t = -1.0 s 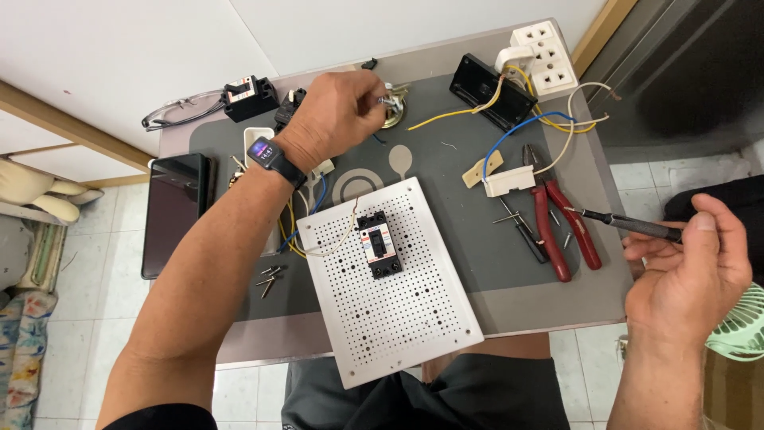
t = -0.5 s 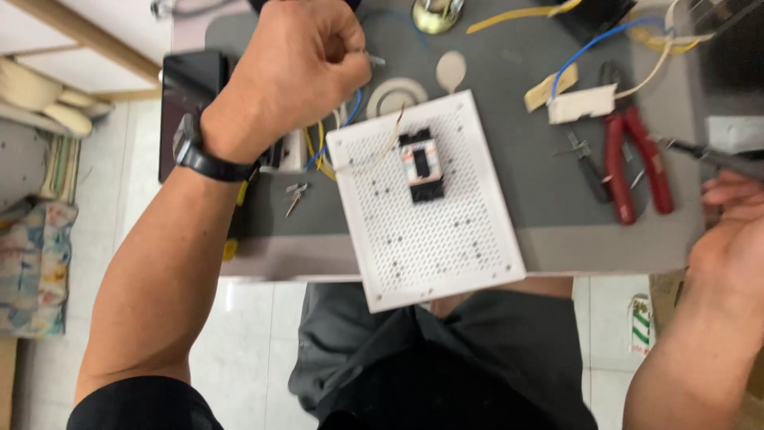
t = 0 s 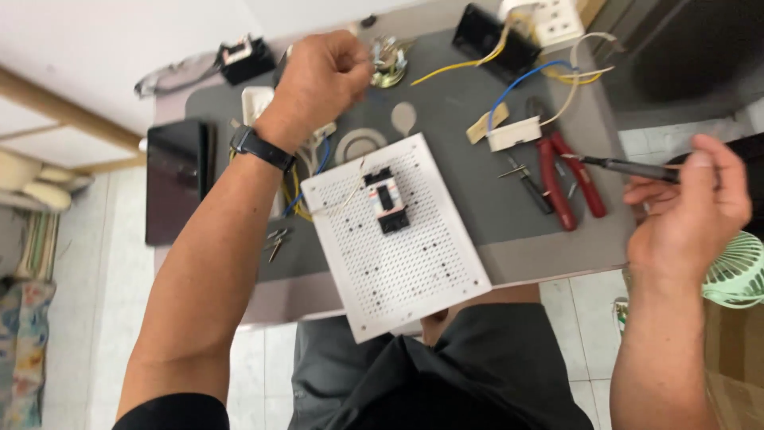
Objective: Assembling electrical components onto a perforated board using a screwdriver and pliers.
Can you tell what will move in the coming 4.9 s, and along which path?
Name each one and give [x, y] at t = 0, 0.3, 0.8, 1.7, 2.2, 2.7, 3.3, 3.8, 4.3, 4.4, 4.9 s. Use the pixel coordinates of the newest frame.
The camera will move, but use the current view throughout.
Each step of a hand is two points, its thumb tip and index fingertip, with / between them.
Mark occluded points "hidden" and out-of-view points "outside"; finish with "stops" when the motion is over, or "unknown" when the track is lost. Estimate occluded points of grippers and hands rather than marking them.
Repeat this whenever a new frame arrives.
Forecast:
black circuit breaker with white label: [386, 199] [386, 199] [386, 199] [383, 190] [385, 190] [381, 197] [381, 196] [387, 187] [383, 180] [378, 183] [379, 192]
small silver screw: [374, 63] [368, 24] [364, 258] hidden hidden [392, 231] hidden hidden hidden hidden hidden
left hand: [365, 63]/[357, 79] [357, 27]/[355, 42] [355, 264]/[357, 247] [364, 229]/[373, 249] [392, 235]/[395, 251] [381, 242]/[386, 216] [386, 230]/[398, 217] [385, 227]/[391, 214] [381, 224]/[386, 203] [369, 216]/[373, 194] [379, 39]/[377, 57]
right hand: [697, 157]/[692, 141] [697, 155]/[688, 139] [677, 180]/[643, 179] [685, 163]/[676, 139] [691, 165]/[680, 143] [683, 166]/[645, 171] [697, 162]/[686, 143] unknown

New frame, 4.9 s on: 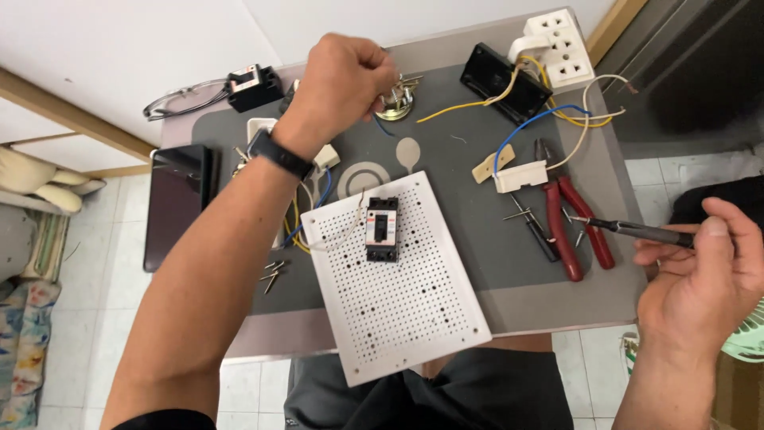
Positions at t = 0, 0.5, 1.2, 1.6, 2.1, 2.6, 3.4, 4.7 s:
left hand: [388, 77]/[385, 95] [374, 95]/[396, 46] [362, 97]/[375, 74] [376, 92]/[371, 104] [364, 103]/[362, 121] [381, 96]/[363, 115] [405, 116]/[405, 115] [364, 58]/[364, 63]

